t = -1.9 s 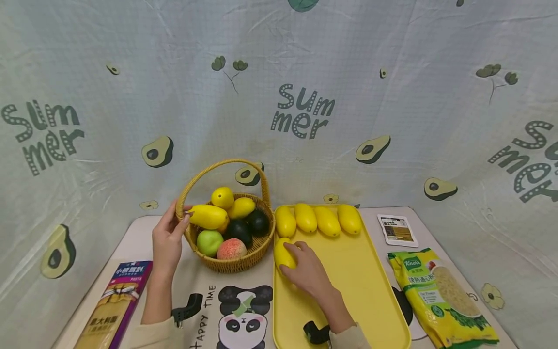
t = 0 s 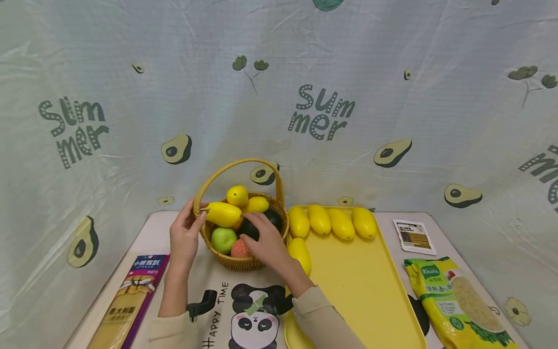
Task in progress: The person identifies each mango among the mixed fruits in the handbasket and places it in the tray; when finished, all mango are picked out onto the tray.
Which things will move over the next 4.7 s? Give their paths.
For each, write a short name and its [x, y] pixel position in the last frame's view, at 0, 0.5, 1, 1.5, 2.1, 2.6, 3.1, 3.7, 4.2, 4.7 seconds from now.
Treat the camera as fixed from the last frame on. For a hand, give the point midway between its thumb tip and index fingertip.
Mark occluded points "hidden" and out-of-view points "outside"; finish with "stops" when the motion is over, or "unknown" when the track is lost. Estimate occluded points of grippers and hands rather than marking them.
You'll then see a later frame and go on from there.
yellow mango: [223, 214] [223, 214] [223, 214] [224, 213] [227, 215] [234, 221] [254, 222] [276, 224] [300, 228] [318, 241]
right hand: [239, 224] [226, 219] [222, 217] [226, 213] [229, 215] [234, 216] [252, 220] [277, 223] [300, 227] [317, 239]

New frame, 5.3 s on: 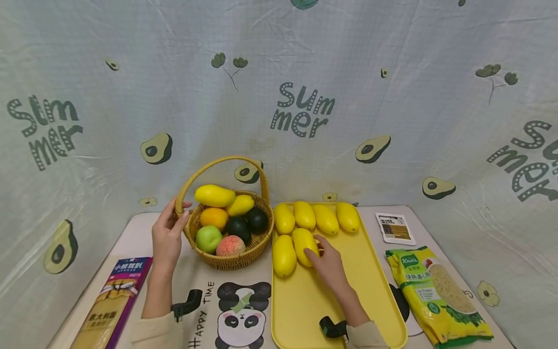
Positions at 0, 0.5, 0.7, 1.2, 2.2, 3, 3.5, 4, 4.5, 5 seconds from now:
yellow mango: [214, 196] [214, 196] [214, 196] [214, 196] [214, 196] [214, 196] [215, 195] [213, 194] [219, 198] [231, 203]
right hand: [306, 242] [309, 240] [310, 239] [308, 235] [261, 217] [231, 201] [221, 194] [213, 195] [218, 197] [231, 202]

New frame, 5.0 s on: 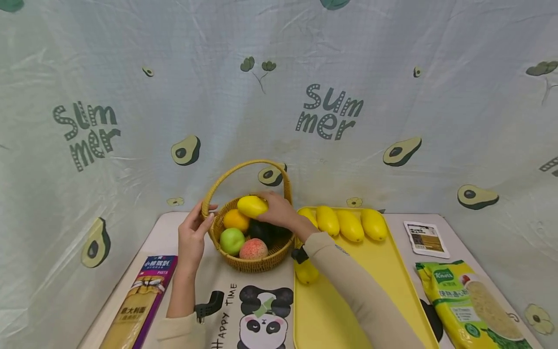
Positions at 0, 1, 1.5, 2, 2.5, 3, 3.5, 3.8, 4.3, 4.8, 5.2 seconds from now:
yellow mango: [254, 207] [281, 221] [305, 221] [331, 229] [351, 240] [362, 254] stops
right hand: [253, 205] [280, 219] [304, 222] [329, 230] [351, 242] [361, 254] [357, 252] [356, 255] [355, 248] [336, 240] [316, 233]

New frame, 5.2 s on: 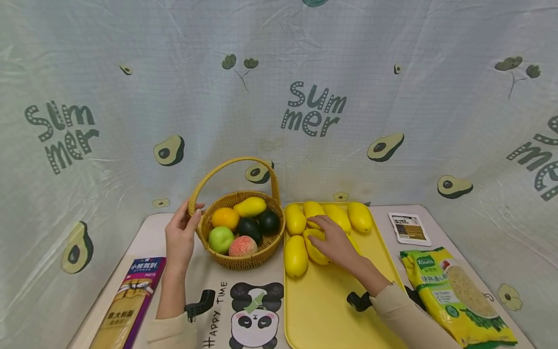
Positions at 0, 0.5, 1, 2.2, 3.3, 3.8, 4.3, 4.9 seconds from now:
yellow mango: [250, 207] [250, 207] [250, 207] [247, 209] [246, 209] [252, 208] [259, 212] [271, 215]
right hand: [304, 228] [280, 216] [261, 209] [247, 206] [244, 207] [249, 206] [257, 211] [270, 214]

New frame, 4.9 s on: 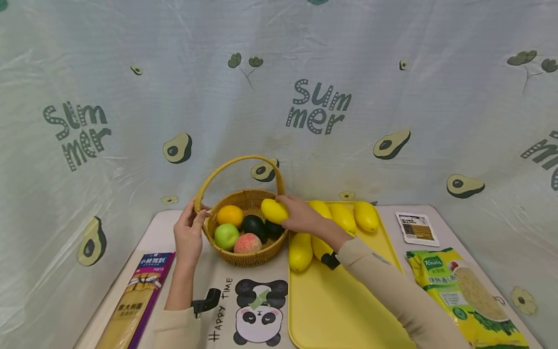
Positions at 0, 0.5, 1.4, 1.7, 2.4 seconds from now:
yellow mango: [276, 211] [296, 214] [354, 219] [366, 229] [378, 253]
right hand: [275, 211] [293, 213] [351, 219] [364, 228] [376, 250]

